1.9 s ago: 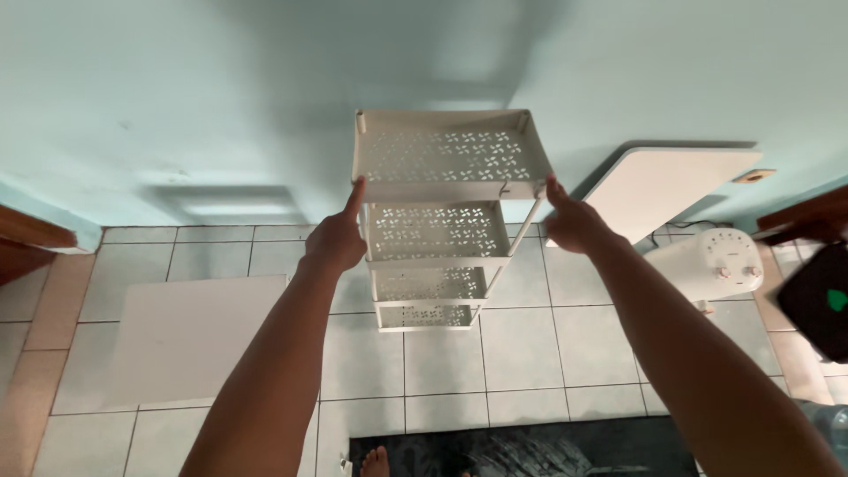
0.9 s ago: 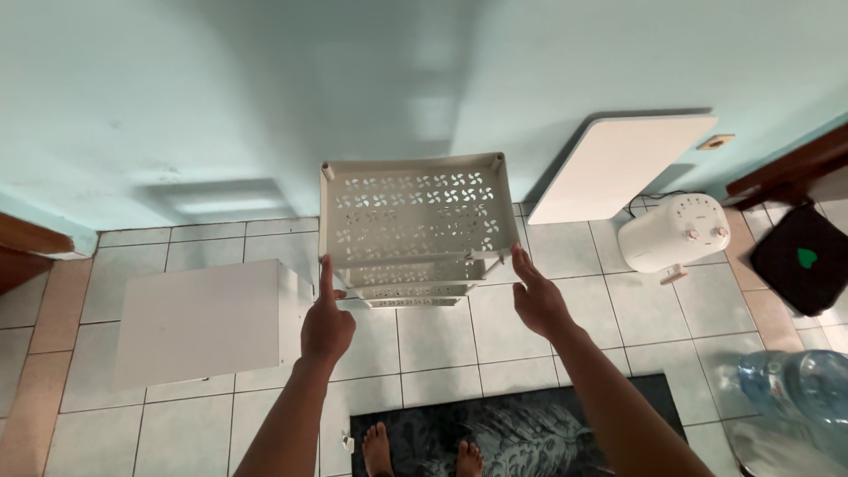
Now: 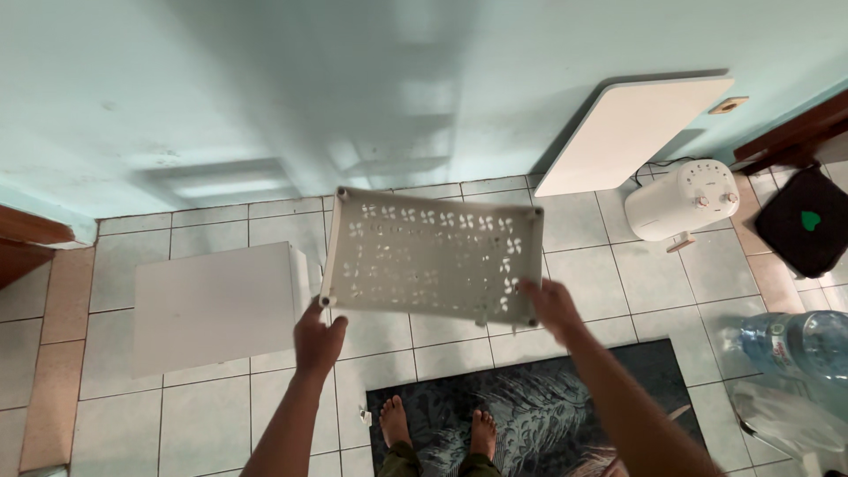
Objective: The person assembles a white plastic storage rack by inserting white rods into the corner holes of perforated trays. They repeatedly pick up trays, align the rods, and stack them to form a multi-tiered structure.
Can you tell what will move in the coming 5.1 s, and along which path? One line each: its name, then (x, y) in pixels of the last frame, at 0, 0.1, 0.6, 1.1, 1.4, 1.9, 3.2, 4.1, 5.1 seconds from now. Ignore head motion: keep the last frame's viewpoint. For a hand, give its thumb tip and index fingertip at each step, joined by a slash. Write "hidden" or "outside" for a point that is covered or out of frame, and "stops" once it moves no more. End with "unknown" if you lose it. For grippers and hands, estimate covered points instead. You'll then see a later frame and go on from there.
white perforated tray: (435, 257) (434, 242) (438, 161) (435, 158) (434, 160) (436, 179) (432, 186) (444, 198) (433, 192)
white tiered storage rack: (427, 299) (428, 300) (442, 291) (428, 316) (425, 289) (426, 255) (408, 258) (353, 237) (339, 226)
white rod: hidden hidden (534, 238) (528, 230) (523, 231) (514, 229) hidden hidden hidden
left hand: (341, 320)/(334, 299) (345, 295)/(338, 291) (343, 218)/(344, 225) (343, 208)/(335, 211) (362, 213)/(339, 215) (343, 225)/(350, 240) (352, 265)/(356, 245) (385, 272)/(388, 271) (363, 264)/(362, 266)
right hand: (524, 282)/(517, 289) (526, 261)/(521, 271) (552, 189)/(531, 207) (543, 180)/(527, 199) (548, 178)/(526, 197) (542, 201)/(532, 204) (388, 250)/(384, 259) (378, 262)/(372, 265) (376, 255)/(368, 252)

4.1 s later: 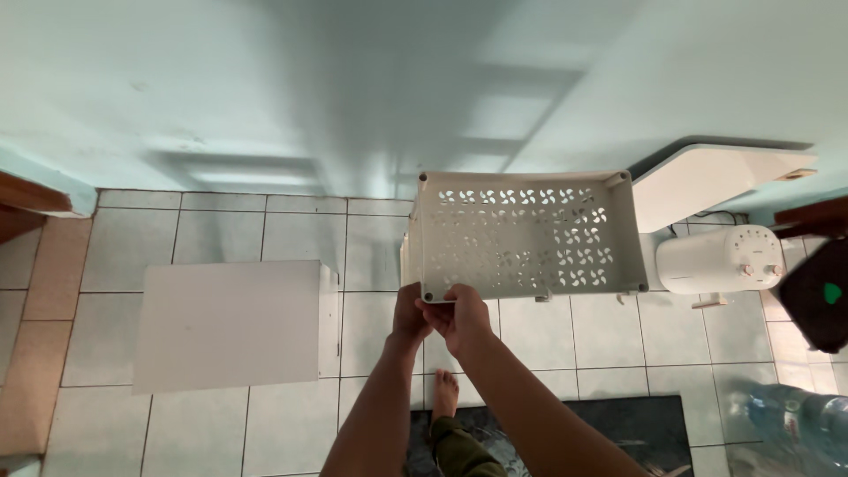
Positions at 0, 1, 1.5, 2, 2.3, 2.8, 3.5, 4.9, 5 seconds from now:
white perforated tray: (530, 236) (521, 229) (525, 227) (500, 219) (473, 219) (472, 224) (485, 224) (550, 178) (552, 177)
white tiered storage rack: (411, 254) (403, 244) (410, 237) hidden hidden hidden hidden (473, 218) (473, 218)
left hand: (439, 295)/(442, 294) (423, 287)/(420, 289) (424, 290)/(417, 277) (435, 302)/(415, 287) (575, 278)/(567, 256) (578, 269)/(566, 255) (574, 271)/(567, 265) (515, 320)/(496, 304) (531, 323)/(509, 307)
right hand: (450, 293)/(440, 293) (450, 286)/(439, 280) (477, 276)/(453, 286) (621, 242)/(608, 245) (584, 242)/(572, 254) (581, 261)/(565, 263) (592, 259)/(581, 264) (523, 247)/(519, 243) (522, 246)/(519, 243)

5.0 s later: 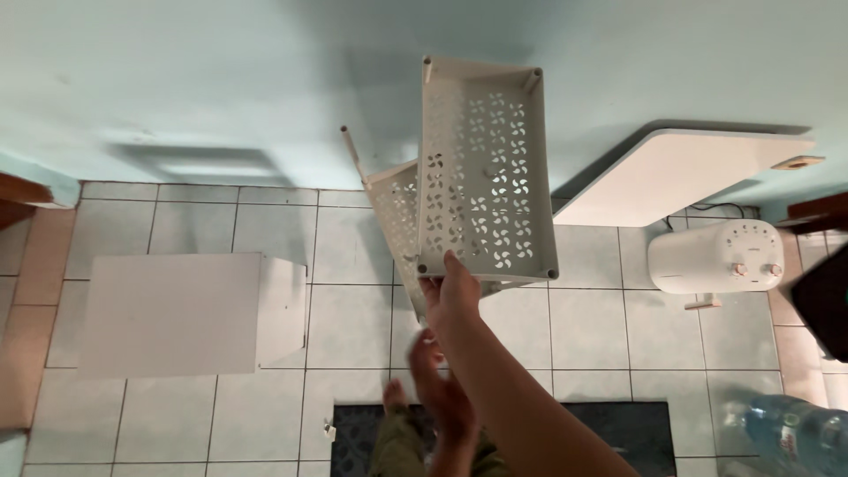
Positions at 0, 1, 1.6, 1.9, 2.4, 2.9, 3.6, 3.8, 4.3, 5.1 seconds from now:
white perforated tray: (485, 172) (465, 181) (469, 179) (477, 141) (482, 162) (467, 168) (210, 276) (168, 305) (217, 306) (212, 310)
white tiered storage rack: (396, 223) (415, 267) (417, 278) (419, 271) (404, 238) stops
white rod: hidden hidden hidden (518, 297) (510, 290) (503, 284) stops
left hand: (452, 344)/(432, 323) (518, 264)/(504, 251) (535, 283)/(531, 276) (532, 287)/(518, 301) (487, 312)/(483, 282) (393, 261)/(392, 250) (191, 390)/(221, 383) (159, 401)/(186, 393) (174, 376)/(167, 378) (177, 386)/(174, 386)
right hand: (451, 253)/(453, 248) (525, 249)/(515, 250) (523, 235)/(519, 254) (536, 217)/(528, 243) (538, 229)/(529, 248) (532, 234)/(526, 253) (327, 297)/(335, 289) (305, 324)/(312, 318) (279, 361)/(277, 367) (286, 371)/(298, 370)

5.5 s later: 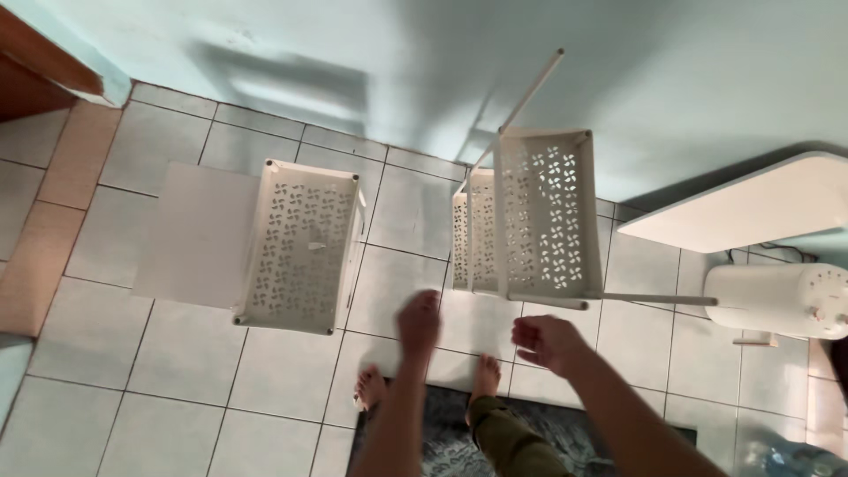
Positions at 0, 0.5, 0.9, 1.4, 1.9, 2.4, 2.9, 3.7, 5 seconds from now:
white tiered storage rack: (527, 223) (548, 220) (541, 218) (533, 222) (529, 212) (541, 207) stops
white rod: (547, 301) (556, 303) (562, 307) (578, 300) (602, 266) (565, 269) (431, 225) (277, 232) hidden
white rod: (659, 298) (659, 298) (659, 298) (659, 298) (659, 298) (659, 298) (659, 298) (659, 298) (626, 285)
left hand: (428, 298)/(432, 295) (497, 287)/(509, 303) (510, 272)/(515, 292) (515, 291)/(521, 294) (507, 279)/(512, 283) (494, 265)/(485, 279) (398, 288)/(403, 276) (279, 277)/(274, 271) (579, 288)/(587, 268)
right hand: (526, 320)/(516, 326) (529, 292)/(527, 299) (528, 304)/(530, 307) (548, 312)/(543, 319) (562, 271)/(565, 286) (539, 274)/(540, 283) (422, 263)/(419, 259) (364, 287)/(363, 292) (644, 278)/(651, 273)

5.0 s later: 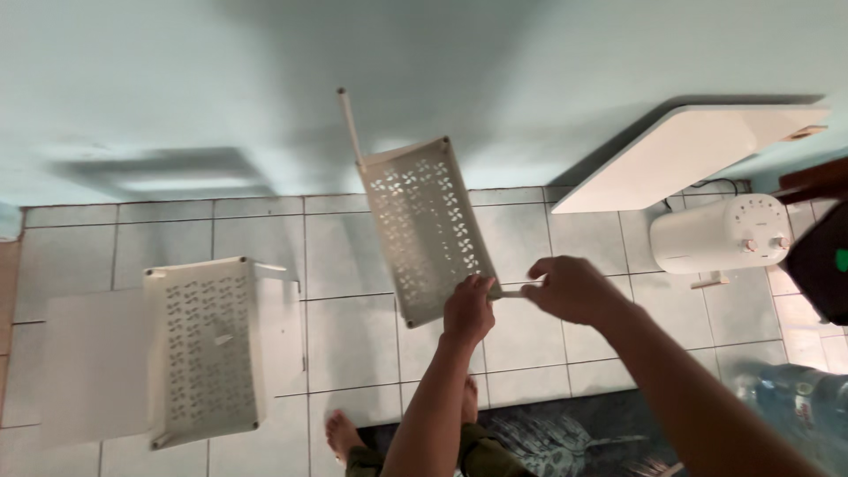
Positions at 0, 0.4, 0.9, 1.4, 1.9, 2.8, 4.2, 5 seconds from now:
white tiered storage rack: (427, 232) (424, 233) (423, 233) (424, 234) (415, 232) (403, 232) (403, 232) (418, 232)
white rod: (519, 293) (526, 303) (530, 306) (531, 301) (531, 268) (419, 234) (192, 351) hidden
left hand: (488, 300)/(490, 278) (500, 303)/(502, 283) (498, 300)/(503, 285) (501, 300)/(506, 285) (497, 301)/(498, 284) (398, 281)/(416, 281) (168, 414)/(173, 393) (292, 281)/(292, 268)
right hand: (522, 290)/(534, 278) (511, 304)/(521, 311) (517, 311)/(520, 310) (519, 292)/(527, 306) (507, 245)/(536, 272) (403, 228)/(405, 221) (210, 355)/(222, 358) (397, 307)/(410, 283)

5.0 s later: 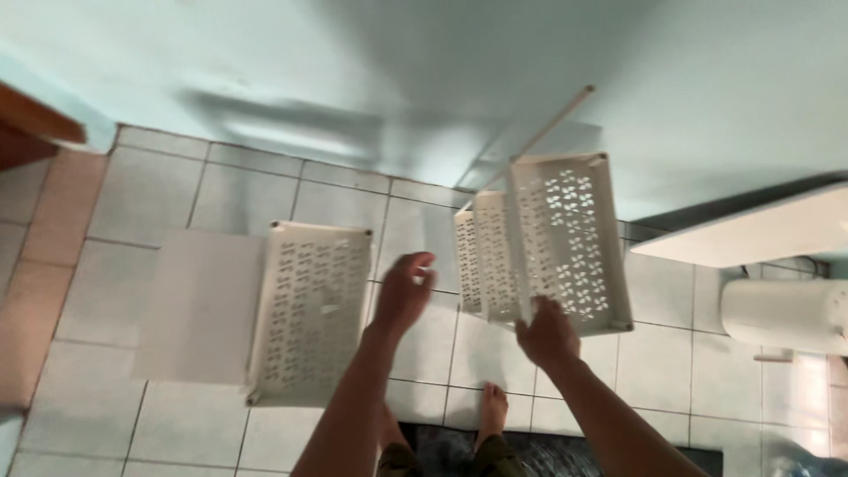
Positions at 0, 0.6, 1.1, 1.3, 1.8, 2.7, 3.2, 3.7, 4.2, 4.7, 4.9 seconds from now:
white rod: (553, 122) (481, 235) (506, 304) (518, 309) (532, 318) (532, 314) (544, 296) (520, 261) (390, 252) (223, 327) (228, 323)
left hand: (430, 270)/(430, 256) (493, 273)/(459, 238) (496, 295)/(487, 266) (489, 305)/(488, 277) (483, 312)/(485, 279) (490, 315)/(482, 280) (489, 305)/(478, 280) (440, 296)/(456, 287) (368, 321)/(379, 314) (230, 365)/(236, 362) (240, 365)/(242, 357)
right hand: (519, 318)/(535, 296) (611, 356)/(593, 333) (579, 298)/(571, 290) (509, 325)/(503, 297) (517, 331)/(499, 312) (487, 335)/(506, 341) (498, 287)/(490, 292) (518, 248)/(519, 231) (409, 265)/(407, 241) (361, 322)/(360, 317) (354, 328)/(353, 324)

